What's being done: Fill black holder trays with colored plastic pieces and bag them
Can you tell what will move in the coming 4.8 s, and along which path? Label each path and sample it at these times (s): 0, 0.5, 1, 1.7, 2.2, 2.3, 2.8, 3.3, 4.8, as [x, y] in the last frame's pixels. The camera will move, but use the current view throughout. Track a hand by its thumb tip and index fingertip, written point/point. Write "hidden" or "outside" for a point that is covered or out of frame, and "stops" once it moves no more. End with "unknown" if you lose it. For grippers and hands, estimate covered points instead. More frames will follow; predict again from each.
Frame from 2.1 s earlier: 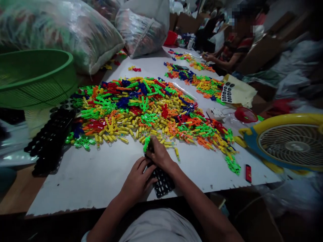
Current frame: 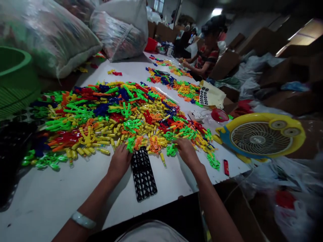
black holder tray: [143, 173] [143, 173] [143, 173] [143, 173] [143, 173] [143, 173] [143, 173] [143, 173] [146, 180]
green plastic piece: [172, 149] [173, 152] [168, 156] [150, 138] [149, 142] [148, 142] [155, 142] [147, 143] hidden
green plastic piece: hidden hidden hidden hidden hidden hidden hidden [172, 135] [169, 145]
left hand: [133, 150]/[132, 149] [134, 151]/[132, 151] [129, 137]/[130, 133] [147, 135]/[149, 137] [147, 136]/[148, 136] [147, 137]/[148, 136] [146, 136]/[148, 135] [148, 139]/[145, 135] [151, 141]/[153, 139]
right hand: [178, 144]/[171, 141] [178, 156]/[178, 152] [176, 162]/[177, 162] [145, 148]/[144, 142] [146, 149]/[145, 145] [146, 149]/[145, 146] [147, 150]/[145, 146] [174, 138]/[172, 134] [164, 156]/[169, 151]

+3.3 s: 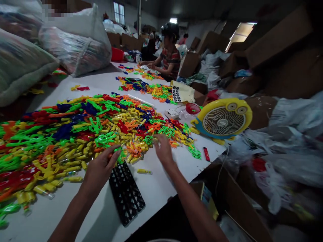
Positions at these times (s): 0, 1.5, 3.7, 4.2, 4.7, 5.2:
black holder tray: [125, 192] [129, 196] [144, 188] [139, 189] [134, 192] [130, 197]
green plastic piece: [150, 140] [147, 151] hidden hidden hidden hidden
green plastic piece: hidden hidden [142, 158] [142, 158] [146, 157] [125, 168]
left hand: [120, 152]/[120, 148] [122, 154]/[127, 150] [119, 155]/[125, 151] [125, 158]/[127, 151] [127, 154]/[127, 150] [123, 154]/[127, 150]
right hand: [152, 142]/[150, 139] [142, 164]/[149, 156] unknown

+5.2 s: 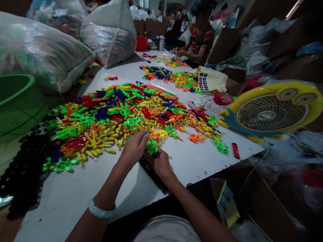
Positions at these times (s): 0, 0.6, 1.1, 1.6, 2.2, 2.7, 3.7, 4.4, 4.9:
black holder tray: [152, 172] [154, 166] [156, 168] [155, 169] [156, 169] [157, 168] [157, 178] [164, 167] [164, 166]
green plastic piece: [171, 131] [171, 131] [171, 132] [154, 140] hidden hidden hidden hidden hidden
orange plastic piece: hidden hidden [176, 118] [176, 118] [174, 118] [180, 127] [155, 150] [145, 156] hidden
left hand: [149, 134]/[152, 132] [149, 132]/[151, 132] [150, 134]/[152, 132] [151, 134]/[152, 131] [154, 135]/[154, 136] [154, 134]/[154, 135] [153, 134]/[154, 134] [153, 134]/[153, 134] [160, 142]/[154, 133]
right hand: [146, 153]/[148, 153] [143, 152]/[144, 151] [179, 138]/[179, 138] [149, 148]/[148, 145] [175, 128]/[170, 125] [181, 137]/[183, 138] [144, 160]/[147, 161] [141, 161]/[141, 159] [141, 162]/[140, 162]

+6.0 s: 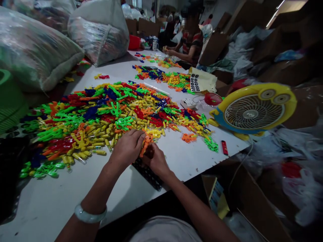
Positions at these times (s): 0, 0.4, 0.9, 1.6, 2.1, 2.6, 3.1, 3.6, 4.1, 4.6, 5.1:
black holder tray: [147, 173] [146, 170] [149, 169] [146, 172] [149, 169] [149, 169] [154, 168] [150, 168] [150, 171] [149, 172] [148, 170]
green plastic piece: hidden hidden hidden hidden [166, 124] [157, 140] [144, 162] [138, 164] [138, 164] hidden hidden
orange plastic piece: hidden hidden hidden [172, 128] [172, 128] [172, 128] [172, 128] [172, 128] [152, 144] hidden hidden
left hand: [145, 134]/[146, 134] [148, 135]/[146, 135] [145, 135]/[146, 135] [150, 137]/[146, 134] [149, 137]/[146, 135] [148, 137]/[146, 134] [148, 136]/[146, 134] [151, 139]/[144, 132] [150, 137]/[146, 132] [153, 144]/[147, 136] [143, 144]/[141, 139]
right hand: [142, 156]/[145, 150] [141, 156]/[142, 150] [169, 127]/[170, 126] [144, 150]/[142, 146] [171, 132]/[171, 130] [150, 151]/[152, 145] [137, 164]/[135, 160] [177, 134]/[176, 132] [147, 157]/[149, 152] [146, 156]/[144, 157] [157, 128]/[153, 123]

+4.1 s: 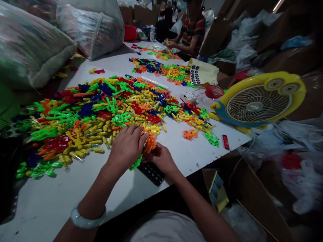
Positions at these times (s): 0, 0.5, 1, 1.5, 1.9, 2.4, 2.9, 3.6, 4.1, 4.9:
red plastic piece: hidden hidden hidden hidden hidden [189, 106] [184, 108] [157, 137] [146, 141] [140, 137]
left hand: [148, 134]/[144, 129] [151, 142]/[146, 133] [141, 141]/[139, 136] [140, 141]/[140, 135] [140, 141]/[139, 135] [140, 142]/[138, 135] [141, 141]/[139, 134] [142, 140]/[142, 132] stops
right hand: [146, 154]/[148, 149] [145, 153]/[143, 155] [156, 124]/[152, 119] [166, 128]/[164, 126] [167, 122]/[166, 116] [188, 112]/[194, 106] [185, 120]/[186, 117] [148, 146]/[150, 144] [142, 150]/[143, 149] [170, 135]/[168, 133]

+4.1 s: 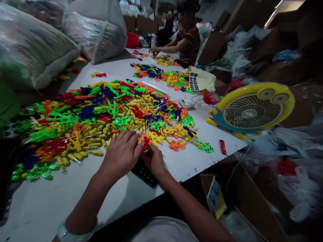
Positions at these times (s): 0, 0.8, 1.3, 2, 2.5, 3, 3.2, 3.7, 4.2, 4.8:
black holder tray: [144, 172] [145, 169] [149, 167] [148, 167] [147, 172] [146, 170] [148, 166] [147, 168] [147, 167] [145, 169]
red plastic piece: [146, 144] [140, 140] [140, 142] [140, 139] [139, 140] hidden hidden hidden hidden hidden
yellow plastic piece: [180, 132] [177, 131] [140, 166] [135, 171] [135, 170] hidden hidden hidden hidden hidden
green plastic piece: [157, 125] [157, 125] [157, 125] [156, 124] [152, 150] hidden hidden hidden hidden hidden
orange plastic piece: hidden hidden [173, 135] [173, 135] [173, 135] [173, 135] [173, 135] [154, 142] hidden hidden
orange plastic piece: [177, 145] [177, 145] [177, 145] [177, 145] [177, 145] [177, 145] [177, 145] [177, 145] [177, 145] [161, 155]
left hand: [143, 143]/[142, 137] [143, 141]/[142, 136] [143, 141]/[142, 137] [146, 142]/[141, 137] [144, 141]/[141, 137] [151, 144]/[141, 136] [147, 142]/[141, 138] stops
right hand: [142, 153]/[142, 152] [169, 139]/[167, 137] [138, 172]/[139, 167] [167, 127]/[162, 125] [143, 160]/[146, 156] [149, 154]/[146, 152] [181, 137]/[178, 138] [150, 151]/[151, 147] [164, 148]/[158, 145] [150, 165]/[150, 170]

